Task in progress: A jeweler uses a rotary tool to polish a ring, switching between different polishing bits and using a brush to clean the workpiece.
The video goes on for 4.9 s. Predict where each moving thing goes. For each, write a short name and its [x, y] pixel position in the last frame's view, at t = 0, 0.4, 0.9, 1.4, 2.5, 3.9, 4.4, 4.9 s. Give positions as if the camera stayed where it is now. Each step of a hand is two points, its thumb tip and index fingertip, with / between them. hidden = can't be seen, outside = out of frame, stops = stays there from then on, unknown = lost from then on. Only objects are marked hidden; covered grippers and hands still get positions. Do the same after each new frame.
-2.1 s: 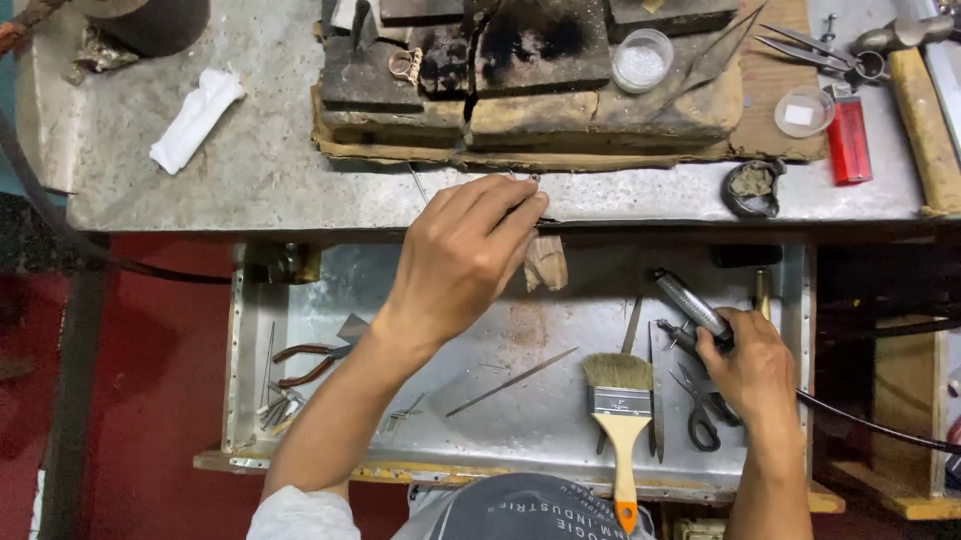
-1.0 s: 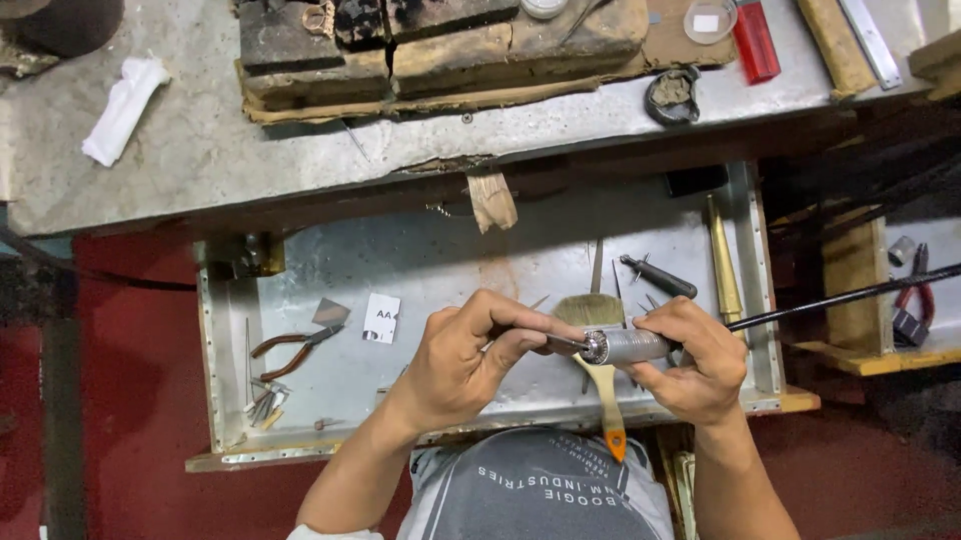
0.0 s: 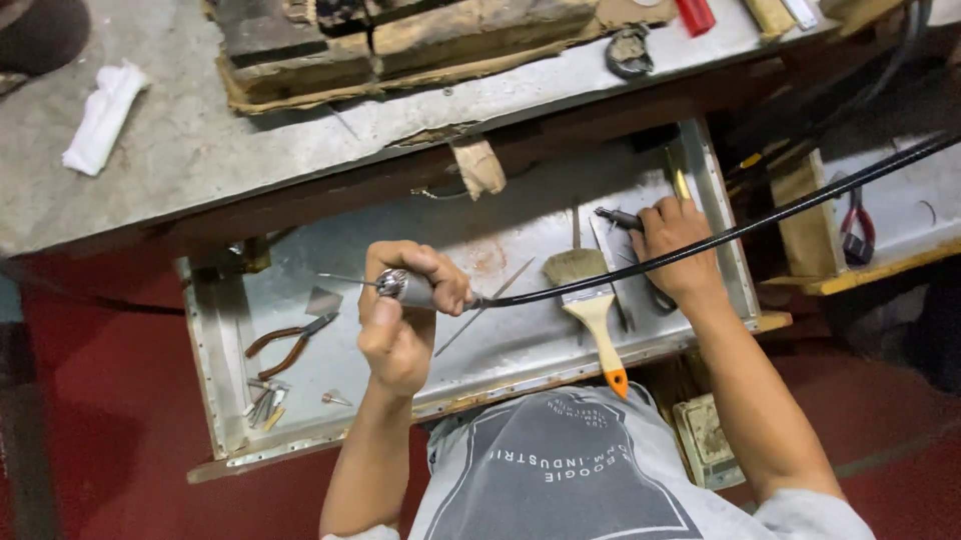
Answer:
silver rotary tool handpiece: [420, 289] [481, 248] [556, 262] [559, 261] [538, 213] stops
black-handled chuck key: [628, 220] [633, 295] [639, 265] [660, 280] [616, 206] stops
thin metal rotary bit: [345, 279] [442, 235] [533, 250] [554, 257] [520, 195] [536, 187] [531, 186] [532, 204]
left hand: [386, 293]/[424, 269] [464, 251]/[499, 214] [564, 263]/[572, 273] [563, 257]/[582, 273] [533, 204]/[571, 195] [538, 198]/[577, 166] [531, 201]/[570, 168] [544, 205]/[572, 165]
right hand: [636, 229]/[646, 214] [641, 311]/[639, 291] [677, 279]/[667, 235] [701, 302]/[687, 223] [652, 192]/[630, 173] [625, 198]/[624, 178] [624, 225]/[621, 179] [620, 209]/[609, 160]

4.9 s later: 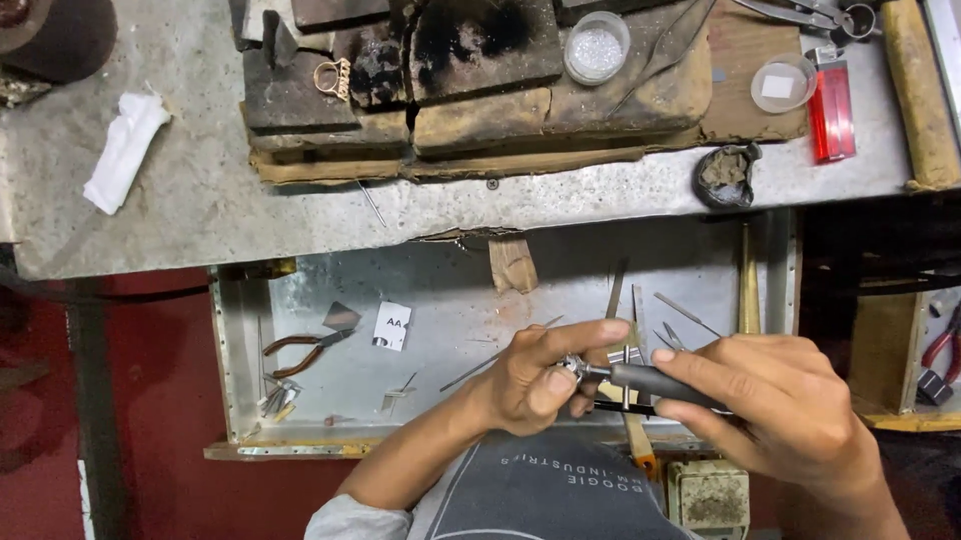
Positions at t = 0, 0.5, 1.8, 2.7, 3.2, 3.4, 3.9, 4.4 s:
silver rotary tool handpiece: [572, 374] [573, 375] [572, 387] [659, 450] [590, 351] [571, 327] [672, 419] [819, 321]
black-handled chuck key: [652, 382] [649, 388] [675, 406] [744, 457] [715, 431] [688, 376] [685, 333] [685, 333]
thin metal rotary bit: [560, 363] [565, 361] [565, 381] [579, 357] [587, 344] [565, 317] [621, 312] [687, 253]
left hand: [573, 371]/[618, 329] [569, 383]/[615, 326] [587, 394]/[603, 375] [677, 473]/[713, 440] [619, 365]/[620, 307] [598, 337]/[600, 304] [668, 361]/[689, 371] [355, 266]/[350, 253]
right hand: [659, 404]/[662, 347] [673, 407]/[671, 377] [686, 440]/[711, 380] [695, 464]/[720, 450] [688, 452]/[721, 433] [678, 388]/[702, 385] [681, 365]/[736, 387] [911, 387]/[908, 316]

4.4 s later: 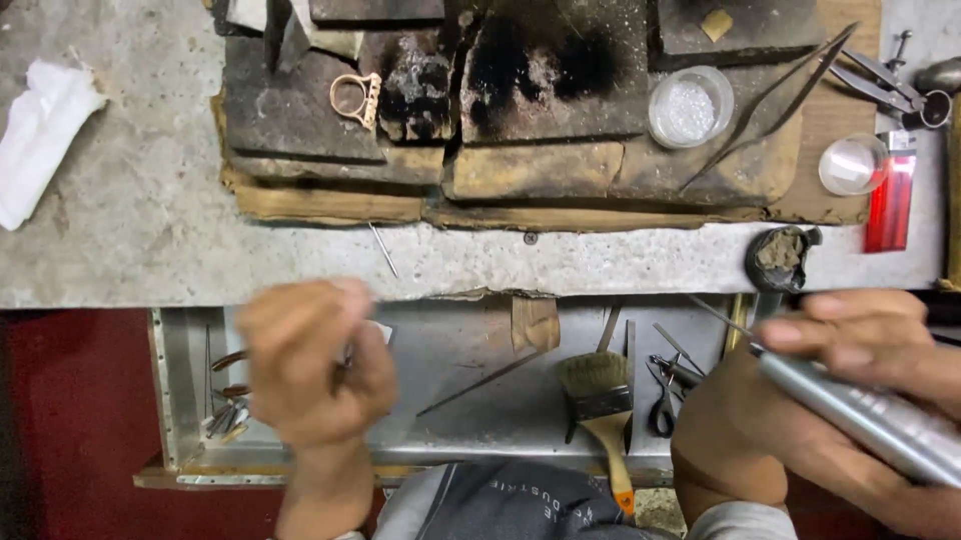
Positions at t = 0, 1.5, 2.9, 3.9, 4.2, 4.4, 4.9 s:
silver rotary tool handpiece: [859, 415] [781, 301] [773, 303] [768, 301] [762, 297] [757, 293] [752, 291]
thin metal rotary bit: [719, 315] [613, 256] [610, 259] [608, 255] [605, 253] stops
left hand: [364, 324]/[360, 308] [346, 249]/[345, 230] stops
right hand: [954, 505]/outside [874, 393]/[838, 243] [880, 402]/[808, 243] [887, 401]/[868, 248] [872, 391]/[836, 242] [873, 393]/[841, 244] [861, 391]/[829, 238]

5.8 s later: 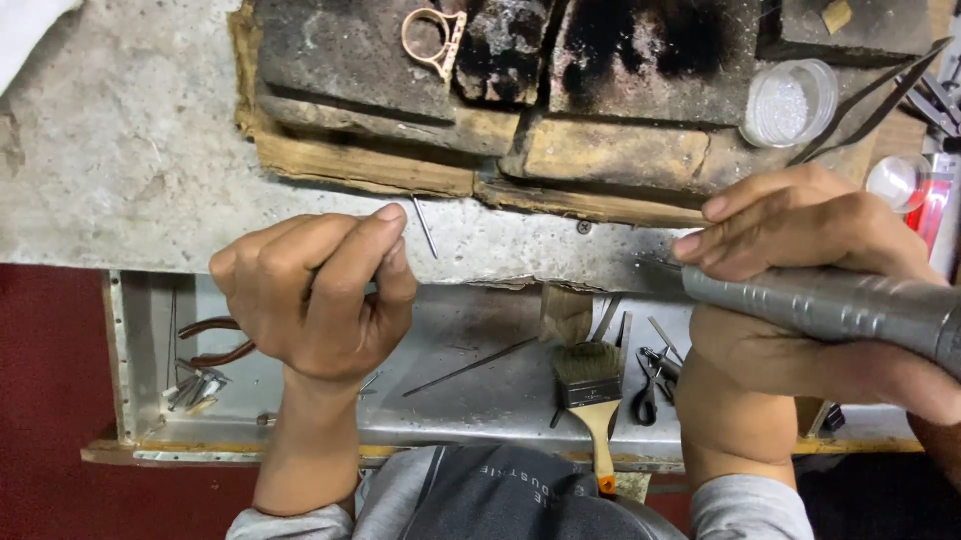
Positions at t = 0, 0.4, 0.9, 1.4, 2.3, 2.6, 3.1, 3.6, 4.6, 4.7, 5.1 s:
silver rotary tool handpiece: [826, 306] [825, 306] [836, 312] [833, 311] [837, 312] [835, 310] [837, 307] [838, 300] [845, 317] [839, 313] [840, 308]
right hand: [918, 423]/[746, 259] [913, 428]/[741, 259] [916, 426]/[728, 268] [912, 431]/[730, 271] [916, 426]/[730, 272] [924, 426]/[727, 270] [929, 424]/[735, 271] [929, 417]/[733, 273] stops

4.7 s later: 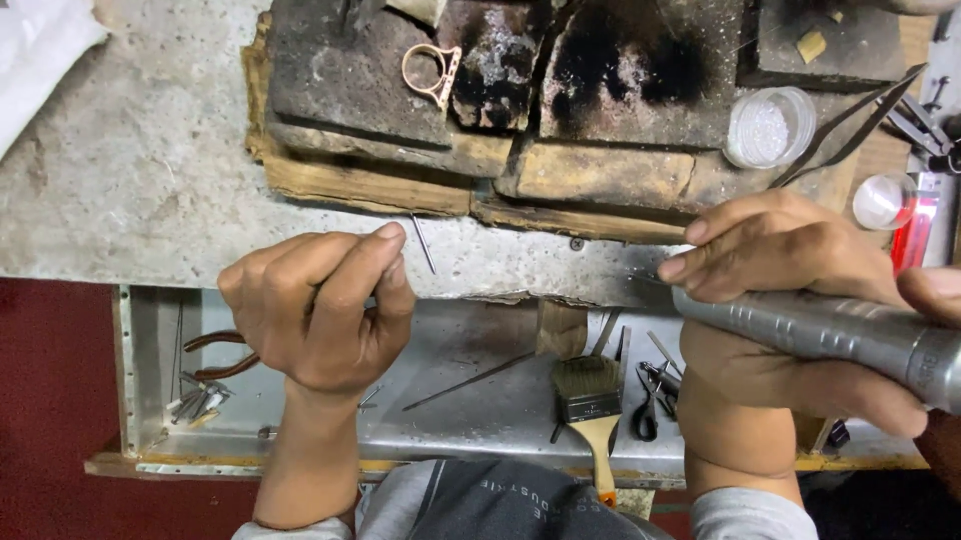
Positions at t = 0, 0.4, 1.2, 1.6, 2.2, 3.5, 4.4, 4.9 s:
silver rotary tool handpiece: [815, 328] [815, 323] [827, 323] [825, 326] [862, 327] [919, 346] [909, 351] [900, 348]
thin metal rotary bit: [647, 278] [647, 274] [646, 270] [647, 271] [679, 274] [754, 325] hidden hidden
left hand: [388, 258]/[395, 233] [390, 256]/[394, 230] [391, 254]/[394, 230] [389, 252]/[392, 229] [394, 249]/[392, 232] [397, 266]/[394, 232] [395, 261]/[395, 233] [405, 270]/[397, 235]
right hand: [888, 444]/[717, 289] [889, 434]/[711, 287] [891, 434]/[719, 294] [889, 433]/[717, 289] [921, 420]/[922, 279] [929, 415]/[932, 287] [908, 413]/[916, 278] [912, 415]/[916, 278]

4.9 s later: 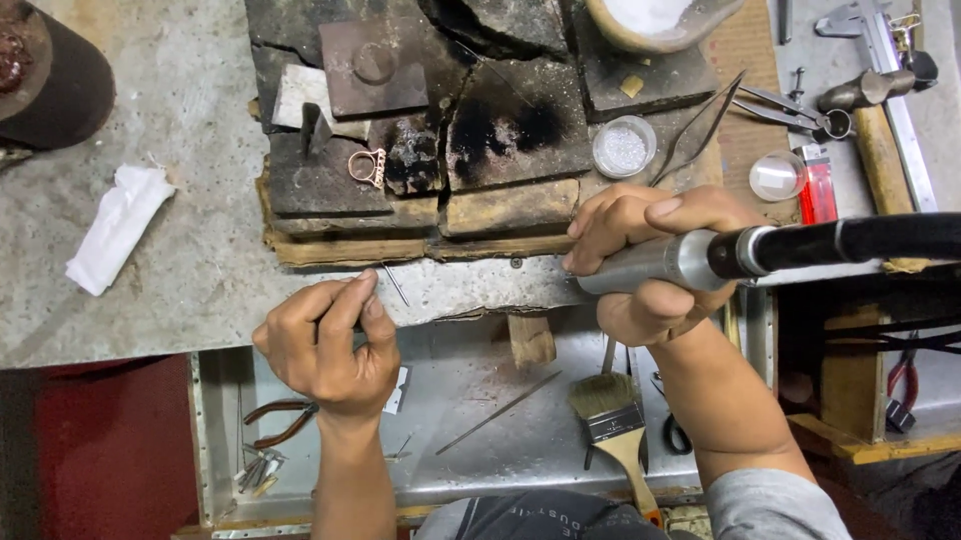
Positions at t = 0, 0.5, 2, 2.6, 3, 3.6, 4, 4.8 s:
right hand: [674, 305]/[662, 218] [671, 306]/[669, 220] [677, 316]/[668, 226] [674, 316]/[668, 222] [678, 321]/[664, 222] [682, 320]/[667, 221] [683, 326]/[664, 223] [671, 306]/[660, 216]

